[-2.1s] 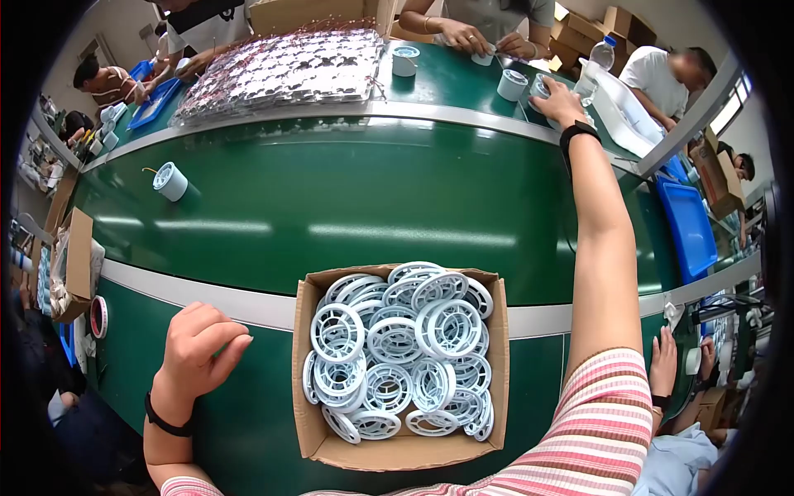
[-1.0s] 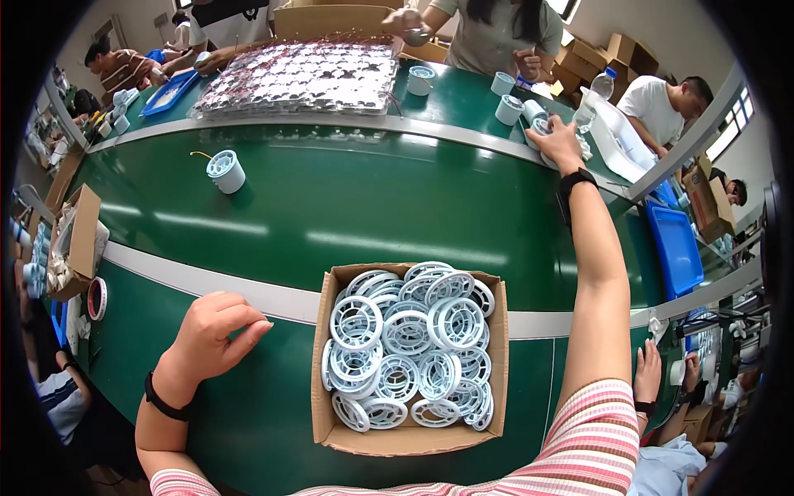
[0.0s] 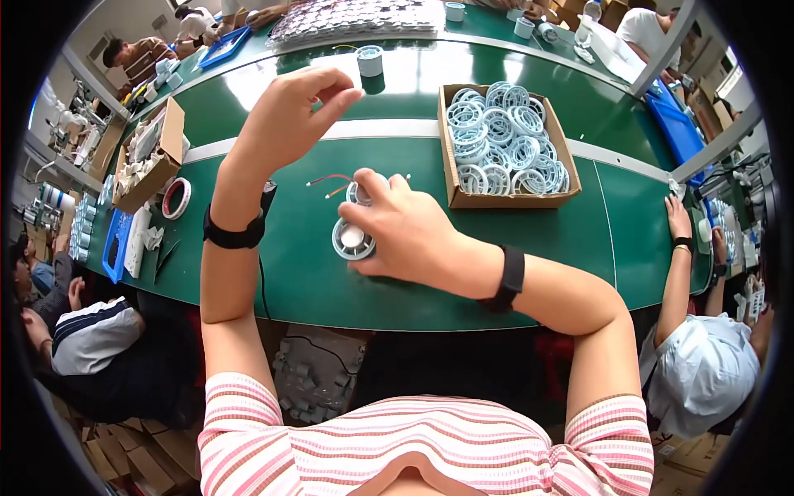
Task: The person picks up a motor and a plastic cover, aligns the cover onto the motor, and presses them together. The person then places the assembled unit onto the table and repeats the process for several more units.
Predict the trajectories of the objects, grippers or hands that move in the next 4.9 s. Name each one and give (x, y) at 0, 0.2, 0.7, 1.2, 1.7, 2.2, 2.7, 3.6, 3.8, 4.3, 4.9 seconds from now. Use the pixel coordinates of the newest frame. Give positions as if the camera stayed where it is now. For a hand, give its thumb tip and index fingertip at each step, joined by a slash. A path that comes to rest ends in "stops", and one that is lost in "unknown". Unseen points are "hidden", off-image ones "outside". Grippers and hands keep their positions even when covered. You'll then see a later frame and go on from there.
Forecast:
light blue cylindrical motor with wires: (538, 110) (506, 126) (398, 185) (454, 254) (467, 264) (477, 269) (485, 270) (495, 281) (494, 282) (533, 272) (634, 201)
light blue cylindrical motor with wires: (355, 238) (359, 210) (359, 210) (359, 210) (359, 210) (359, 210) (359, 210) (359, 210) (359, 210) (359, 210) (424, 246)
light blue cylindrical motor with wires: (362, 195) (366, 168) stops
light blue plastic ring cover: hidden hidden hidden (534, 144) (527, 267) (490, 262) (489, 273) (495, 283) (495, 283) (539, 271) (640, 200)
left hand: (358, 98)/(347, 93) (360, 108)/(353, 100) (388, 214)/(413, 181) (435, 284)/(468, 235) (453, 295)/(471, 239) (473, 296)/(490, 254) (477, 300)/(490, 250) (472, 285)/(488, 260) (483, 283)/(490, 262) (443, 319)/(453, 277) (416, 274)/(446, 229)
right hand: (365, 266)/(352, 216) (375, 233)/(366, 190) (542, 159)/(535, 150) (546, 152)/(542, 143) (528, 281)/(533, 242) (494, 295)/(490, 238) (491, 299)/(492, 234) (494, 311)/(501, 255) (493, 313)/(500, 256) (538, 296)/(531, 253) (519, 164)/(519, 154)

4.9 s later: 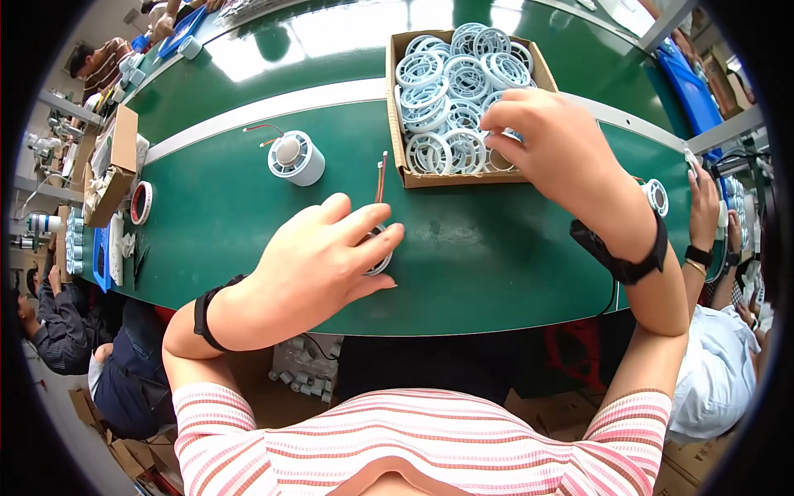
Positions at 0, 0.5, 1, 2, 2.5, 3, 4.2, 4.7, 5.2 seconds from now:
light blue cylindrical motor with wires: (372, 248) (405, 255) (414, 251) (429, 259) (433, 258) (452, 266) (626, 198) stops
light blue cylindrical motor with wires: (295, 157) (295, 157) (295, 157) (295, 157) (295, 157) (295, 157) (409, 250) (414, 253) (430, 264)
light blue plastic ring cover: hidden (526, 124) (506, 257) (439, 261) (441, 261) (456, 268) hidden (635, 194) (635, 194)
light blue plastic ring cover: hidden hidden hidden hidden hidden hidden (513, 179) (496, 250) (433, 264)
left hand: (368, 278)/(398, 227) (385, 275)/(429, 223) (403, 285)/(435, 220) (418, 284)/(449, 237) (419, 277)/(442, 243) (408, 282)/(423, 240) (412, 289)/(426, 220) (406, 284)/(430, 221) (422, 290)/(444, 243)
right hand: (498, 137)/(497, 125) (536, 120)/(542, 103) (516, 265)/(517, 225) (422, 301)/(427, 218) (432, 303)/(434, 233) (459, 297)/(442, 235) (527, 165)/(526, 146) (503, 280)/(487, 234) (430, 304)/(422, 226)

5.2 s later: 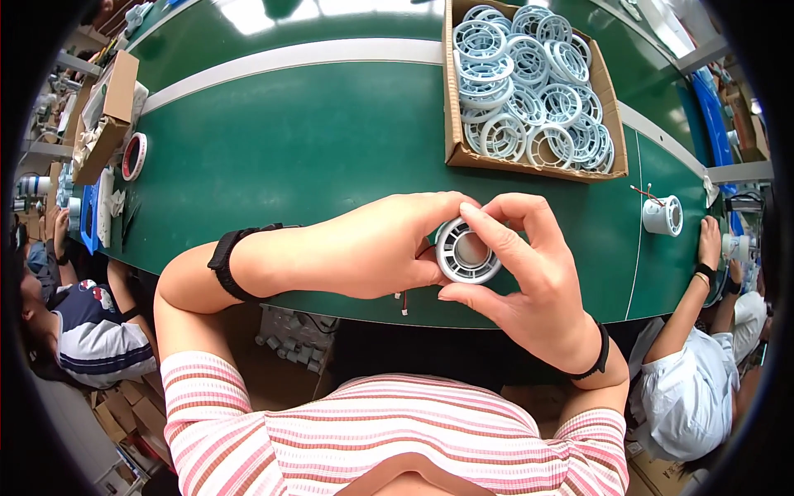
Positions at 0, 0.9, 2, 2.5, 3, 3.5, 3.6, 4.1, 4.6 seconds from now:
light blue cylindrical motor with wires: (462, 248) (459, 263) (463, 264) (466, 267) (469, 243) (462, 251) (475, 264) (496, 267) (496, 268)
light blue plastic ring cover: (469, 249) (536, 232) (536, 232) (536, 232) (536, 232) (544, 239) (552, 247) (511, 270) (505, 268)
left hand: (447, 275)/(475, 226) (445, 299)/(466, 234) (455, 299)/(462, 235) (460, 299)/(460, 238) (454, 277)/(472, 212) (437, 279)/(474, 218) (455, 293)/(486, 229) (468, 294)/(503, 241) (463, 291)/(511, 239)
right hand: (455, 291)/(463, 206) (493, 287)/(488, 255) (491, 279)/(489, 262) (488, 288)/(487, 270) (531, 334)/(531, 322) (527, 267)/(537, 221) (523, 279)/(543, 223) (482, 300)/(531, 217) (478, 305)/(527, 227)

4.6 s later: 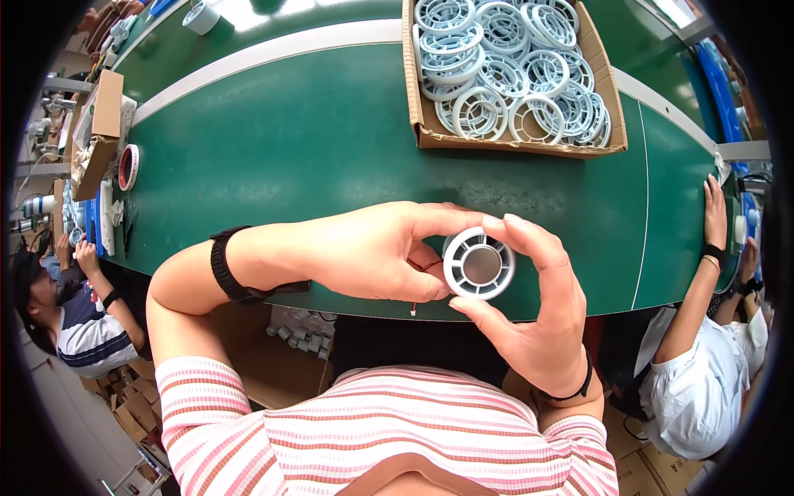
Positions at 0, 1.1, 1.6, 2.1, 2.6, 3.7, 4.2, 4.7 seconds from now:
light blue cylindrical motor with wires: (475, 262) (513, 274) (680, 192) hidden hidden hidden hidden hidden
light blue cylindrical motor with wires: hidden hidden hidden hidden hidden (634, 2) (494, 254) (308, 152)
light blue cylindrical motor with wires: hidden hidden hidden hidden hidden (655, 29) (497, 348) (297, 215)
light blue plastic ring cover: (479, 264) (514, 290) (693, 194) hidden hidden hidden hidden hidden
left hand: (442, 286)/(497, 228) (478, 287)/(491, 231) (486, 234)/(486, 225) (468, 194)/(486, 185) (440, 203)/(462, 184) (474, 211)/(494, 207) (433, 76)/(464, 83) (321, 50)/(334, 19)
right hand: (461, 300)/(505, 217) (512, 289)/(510, 243) (675, 199)/(694, 166) outside outside outside (523, 335)/(529, 234) (379, 247)/(332, 170)

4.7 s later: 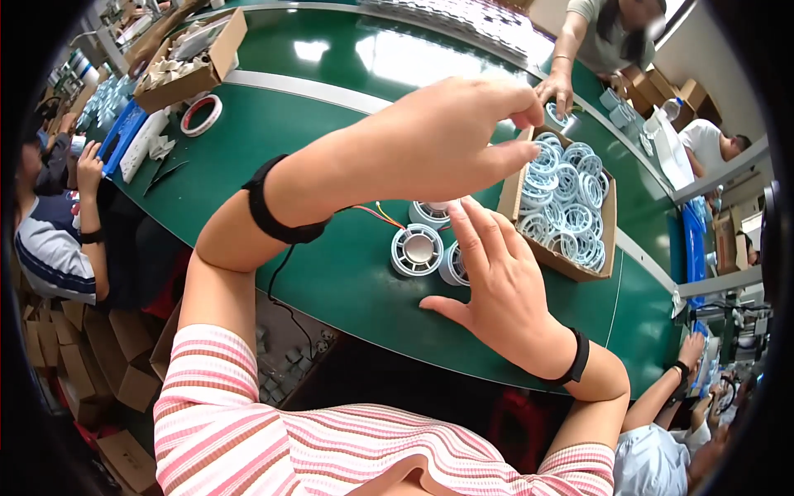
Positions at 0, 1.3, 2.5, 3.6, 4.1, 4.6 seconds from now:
light blue cylindrical motor with wires: (460, 264) (494, 315) (496, 324) (547, 321) hidden hidden
light blue cylindrical motor with wires: (432, 211) (432, 211) (432, 211) (432, 211) (455, 199) (485, 284)
light blue plastic ring cover: hidden (559, 206) (503, 324) (555, 323) hidden hidden
left hand: (517, 147)/(523, 133) (475, 338)/(506, 296) (474, 341)/(502, 311) (488, 300)/(499, 271) (451, 220)/(461, 192) (453, 318)/(491, 285)
right hand: (436, 291)/(447, 218) (574, 216)/(574, 203) (489, 354)/(526, 293) (547, 340)/(560, 298) (620, 255)/(632, 228) (589, 237)/(597, 224)

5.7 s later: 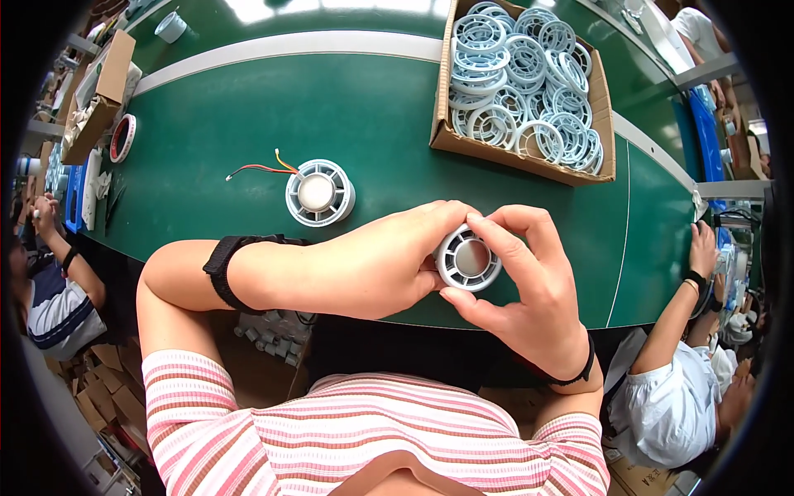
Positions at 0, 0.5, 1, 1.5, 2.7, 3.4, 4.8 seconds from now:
light blue cylindrical motor with wires: (465, 257) (471, 257) (475, 269) (486, 283) (685, 356) hidden hidden
light blue plastic ring cover: (469, 258) (475, 258) (476, 271) (487, 284) (696, 355) hidden hidden
left hand: (439, 274)/(477, 230) (447, 287)/(478, 231) (466, 295)/(474, 240) (466, 305)/(480, 241) (532, 382)/(568, 376) (459, 407)/(435, 396) (477, 282)/(506, 257)
right hand: (462, 285)/(469, 216) (456, 298)/(476, 221) (452, 307)/(475, 235) (459, 313)/(479, 244) (470, 370)/(434, 329) (293, 354)/(268, 343) (342, 230)/(318, 275)

